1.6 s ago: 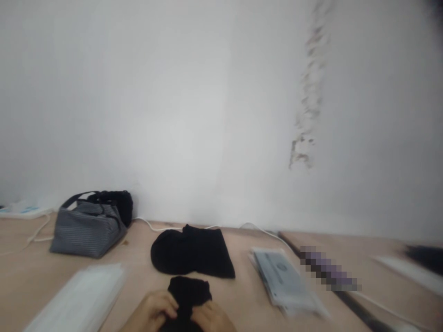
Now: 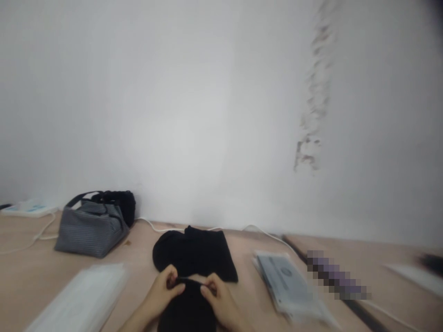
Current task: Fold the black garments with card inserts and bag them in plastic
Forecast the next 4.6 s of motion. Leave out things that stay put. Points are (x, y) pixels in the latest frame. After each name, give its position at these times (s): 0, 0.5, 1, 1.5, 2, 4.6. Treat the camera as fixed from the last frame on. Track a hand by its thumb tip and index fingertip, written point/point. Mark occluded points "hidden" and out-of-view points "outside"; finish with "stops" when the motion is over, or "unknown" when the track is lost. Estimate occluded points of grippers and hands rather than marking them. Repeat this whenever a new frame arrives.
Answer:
black balaclava garment: (188, 307) (183, 314) (198, 305) (203, 306) (214, 299) (203, 328)
frosted plastic bag with logo: (83, 297) (83, 297) (70, 303) (150, 299) (169, 297) (180, 302)
left hand: (184, 286)/(177, 284) (173, 305)/(183, 289) (105, 297)/(106, 290) (162, 289)/(165, 295) (183, 309)/(183, 313) unknown
right hand: (203, 289)/(205, 291) outside/(185, 294) (201, 306)/(202, 293) (198, 326)/(196, 292) (201, 306)/(200, 282) outside/(204, 307)

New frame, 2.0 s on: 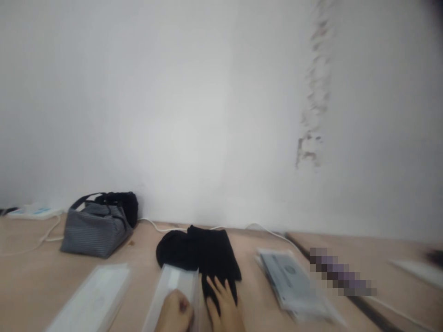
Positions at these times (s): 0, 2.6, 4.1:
black balaclava garment: (217, 297) (207, 325) hidden
frosted plastic bag with logo: (173, 295) (183, 299) (199, 297)
right hand: (205, 304)/(203, 281) outside/(207, 305) (180, 319)/(183, 320)

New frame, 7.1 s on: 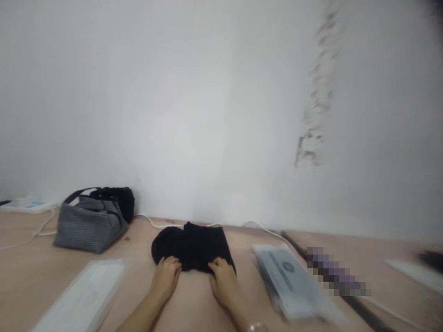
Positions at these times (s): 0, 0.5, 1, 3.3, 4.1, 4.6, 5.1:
black balaclava garment: (194, 247) (190, 272) (192, 311) (189, 304) (183, 312) (184, 310) (194, 315)
left hand: (180, 266)/(184, 266) (173, 296)/(177, 297) outside/(189, 314) (160, 268)/(162, 269) (175, 329)/(181, 297) (134, 317)/(128, 309) (171, 280)/(173, 273)
right hand: (215, 274)/(208, 269) (230, 300)/(219, 300) (218, 310)/(213, 298) (239, 273)/(229, 273) outside/(195, 297) (161, 330)/(170, 287) (229, 293)/(230, 277)

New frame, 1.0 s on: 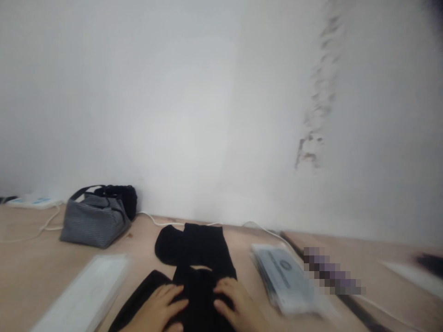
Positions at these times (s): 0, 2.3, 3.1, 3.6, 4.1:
black balaclava garment: (194, 302) (190, 297) (184, 304) (186, 303) (194, 307)
left hand: (181, 329)/(190, 308) (163, 264)/(164, 265) (176, 321)/(182, 292) (138, 309)/(132, 302) (173, 275)/(175, 269)
right hand: (217, 304)/(213, 294) (238, 271)/(228, 271) (195, 326)/(196, 293) (164, 322)/(172, 282) (228, 289)/(229, 275)

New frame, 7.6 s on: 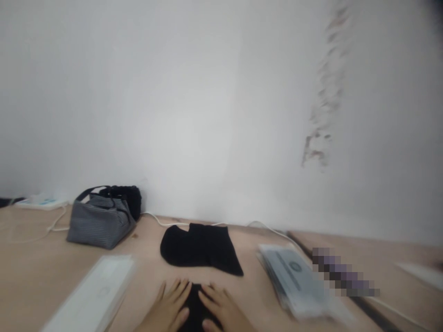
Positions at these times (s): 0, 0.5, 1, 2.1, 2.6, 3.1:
black balaclava garment: (195, 309) (206, 304) (212, 304) (209, 302) (213, 302) (205, 303)
frosted plastic bag with logo: (93, 292) (93, 292) (93, 293) (177, 299) stops
left hand: (187, 312)/(194, 289) (131, 282)/(124, 281) (116, 287)/(116, 295) (196, 305)/(197, 310) (192, 294)/(193, 307) (195, 294)/(198, 298)
right hand: (204, 331)/(198, 295) (216, 302)/(219, 298) (221, 329)/(206, 309) (207, 308)/(203, 285) (197, 329)/(191, 299) (204, 305)/(200, 308)

